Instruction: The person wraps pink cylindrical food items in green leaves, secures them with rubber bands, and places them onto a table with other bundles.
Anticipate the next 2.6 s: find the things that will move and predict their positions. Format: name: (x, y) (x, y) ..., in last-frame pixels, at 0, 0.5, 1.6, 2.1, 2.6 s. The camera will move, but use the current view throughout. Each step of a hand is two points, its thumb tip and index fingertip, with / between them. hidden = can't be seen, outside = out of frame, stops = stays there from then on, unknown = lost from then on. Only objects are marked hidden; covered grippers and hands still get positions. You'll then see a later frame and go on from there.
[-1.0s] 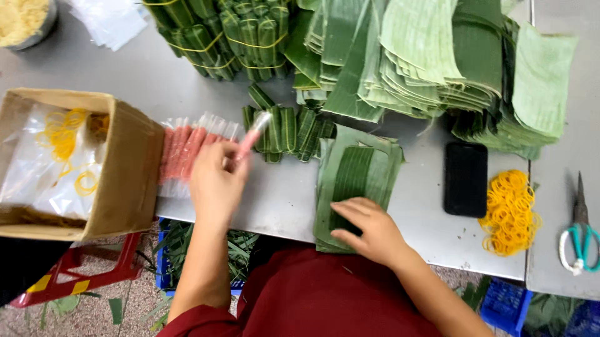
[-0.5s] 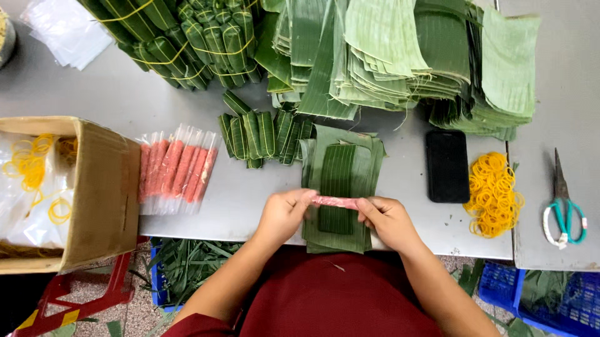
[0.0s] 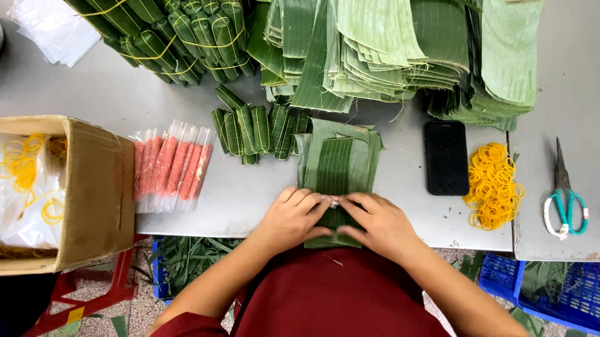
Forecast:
large light green banana leaf: (340, 183) (340, 183) (340, 182) (340, 172) (341, 165)
left hand: (327, 225)/(325, 202) (332, 206)/(329, 198) (330, 250)/(327, 232) (332, 220)/(332, 207) (331, 200)/(330, 191)
right hand: (344, 224)/(343, 202) (345, 209)/(344, 194) (340, 205)/(336, 187) (344, 221)/(337, 198) (337, 213)/(339, 197)

